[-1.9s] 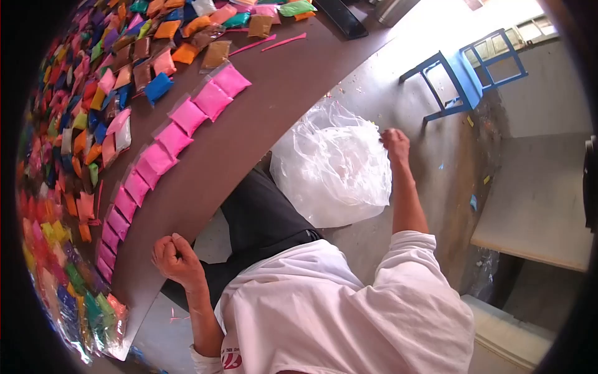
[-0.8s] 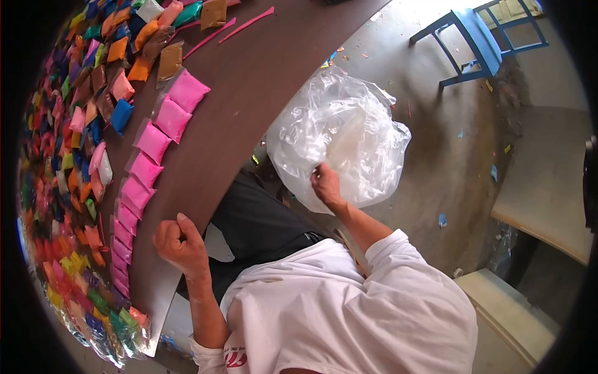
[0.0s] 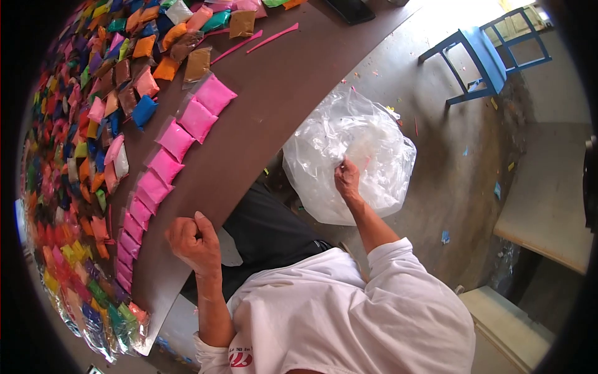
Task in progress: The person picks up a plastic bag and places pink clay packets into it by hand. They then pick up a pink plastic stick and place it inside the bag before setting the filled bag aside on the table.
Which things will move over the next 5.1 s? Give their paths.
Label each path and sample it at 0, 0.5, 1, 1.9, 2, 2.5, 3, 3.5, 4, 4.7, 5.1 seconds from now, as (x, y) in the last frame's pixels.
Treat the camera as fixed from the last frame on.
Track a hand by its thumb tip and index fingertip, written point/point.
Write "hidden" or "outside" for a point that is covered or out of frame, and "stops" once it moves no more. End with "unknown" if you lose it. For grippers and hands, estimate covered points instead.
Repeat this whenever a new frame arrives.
clear plastic bag: hidden (368, 124) (456, 121) (149, 203) (146, 213) (154, 222) (153, 221) (165, 208) (187, 213) (198, 209) (197, 230)
left hand: (196, 213)/(199, 235) (199, 216)/(201, 232) (204, 225)/(202, 240) (182, 266)/(197, 249) (175, 268)/(193, 250) (178, 250)/(193, 234) (176, 259)/(192, 243) (175, 265)/(194, 255) (190, 252)/(199, 252) (193, 254)/(199, 251) (180, 270)/(196, 265)
right hand: (336, 165)/(338, 158) (374, 140)/(364, 129) (417, 205)/(414, 195) (197, 265)/(183, 275) (193, 271)/(175, 278) (183, 273)/(170, 249) (205, 268)/(203, 279) (209, 263)/(179, 251) (202, 228)/(214, 209) (225, 226)/(228, 214) (254, 237)/(255, 233)

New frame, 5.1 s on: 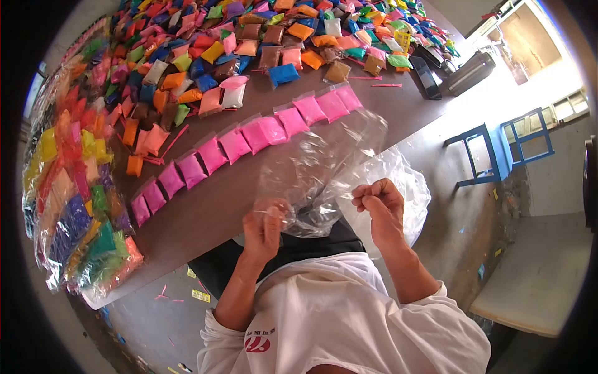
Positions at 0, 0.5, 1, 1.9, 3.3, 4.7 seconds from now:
clear plastic bag: (316, 176) (300, 172) (307, 175) (312, 183) (288, 189) (285, 204)
left hand: (272, 207)/(284, 212) (299, 229)/(300, 227) (256, 220)/(266, 234) (242, 198)/(263, 211) (233, 203)/(249, 216) (236, 212)/(246, 210)
right hand: (361, 197)/(366, 193) (341, 140)/(361, 119) (378, 126)/(374, 129) (395, 163)/(364, 165) (299, 238)/(289, 217) (322, 157)/(323, 139)

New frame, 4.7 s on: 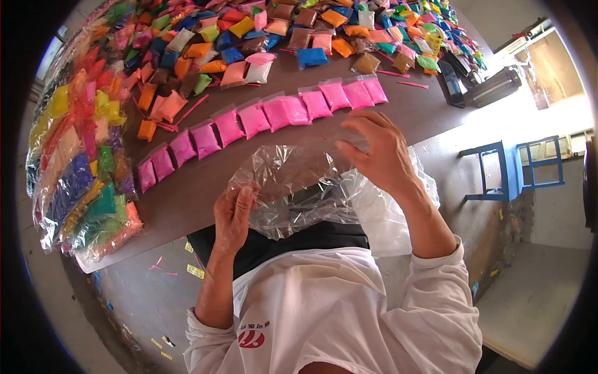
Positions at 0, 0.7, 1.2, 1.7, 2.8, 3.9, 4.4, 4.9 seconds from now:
right hand: (344, 143)/(347, 125) (337, 136)/(330, 128) (334, 140)/(327, 133) (339, 137)/(330, 126) (348, 118)/(342, 106) (354, 132)/(343, 122) (345, 142)/(342, 138) (359, 129)/(348, 115)

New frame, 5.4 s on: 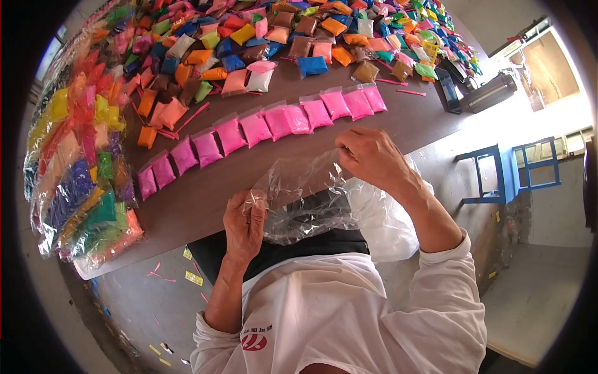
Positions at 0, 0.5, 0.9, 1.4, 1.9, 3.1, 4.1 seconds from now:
clear plastic bag: (306, 196) (306, 196) (305, 196) (307, 196) (309, 196) (313, 198) (323, 194)
left hand: (261, 203)/(263, 200) (262, 204)/(263, 202) (263, 204)/(264, 202) (263, 204)/(265, 201) (264, 204)/(265, 202) (269, 205)/(266, 203) (274, 203)/(268, 208)
right hand: (346, 151)/(342, 144) (341, 150)/(336, 143) (346, 147)/(341, 141) (344, 148)/(339, 143) (344, 147)/(338, 142) (345, 146)/(340, 143) (362, 141)/(364, 150)

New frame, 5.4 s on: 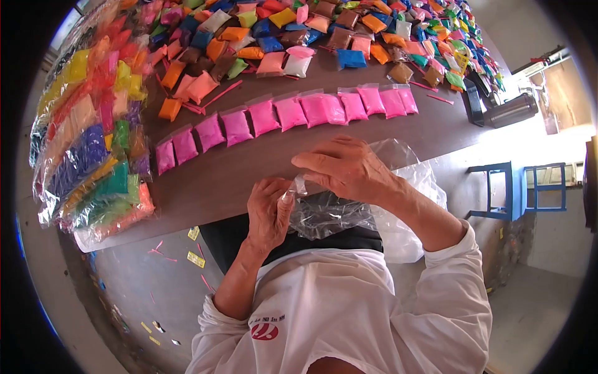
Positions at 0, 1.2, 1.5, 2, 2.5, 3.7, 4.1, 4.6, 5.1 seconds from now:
clear plastic bag: (341, 198) (349, 200) (360, 199) (366, 203) (361, 205) (339, 206) (306, 195) (298, 184) (291, 184)
left hand: (293, 193)/(292, 199) (303, 195)/(294, 195) (312, 201)/(299, 195) (314, 207)/(304, 199) (313, 197)/(309, 191) (282, 187)/(285, 204) (217, 178)/(233, 201) (194, 171)/(210, 191) (212, 168)/(226, 193)
right hand: (314, 185)/(296, 159) (317, 172)/(333, 174) (326, 178)/(338, 178) (327, 193)/(334, 187) (337, 178)/(335, 169) (341, 184)/(340, 179) (365, 169)/(362, 158) (401, 144)/(392, 144) (301, 234)/(305, 217)

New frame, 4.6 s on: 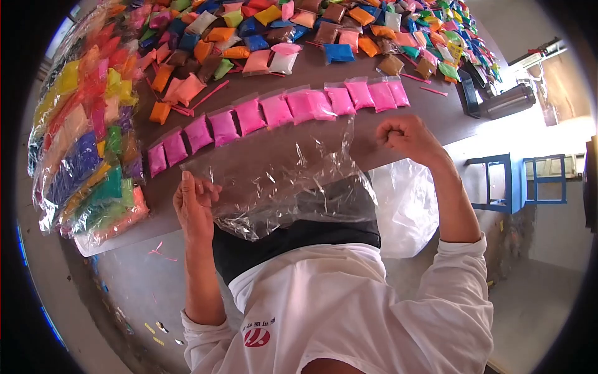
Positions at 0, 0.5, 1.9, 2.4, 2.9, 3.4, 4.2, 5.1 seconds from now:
clear plastic bag: (285, 182) (276, 183) (301, 200) (307, 207) (326, 209) (330, 201) (338, 199) (331, 198)
left hand: (182, 173)/(198, 192) (199, 170)/(214, 194) (257, 189)/(268, 204) (250, 196)/(263, 207) (287, 209)/(293, 217) (294, 205)/(295, 210) (283, 207)/(288, 208) (284, 207)/(287, 207)
right hand: (391, 138)/(381, 138) (288, 233)/(292, 215) (279, 280)/(259, 239) (326, 239)/(332, 240) (358, 222)/(363, 215) (304, 242)/(282, 224) (393, 87)/(402, 90) (378, 88)/(385, 87)

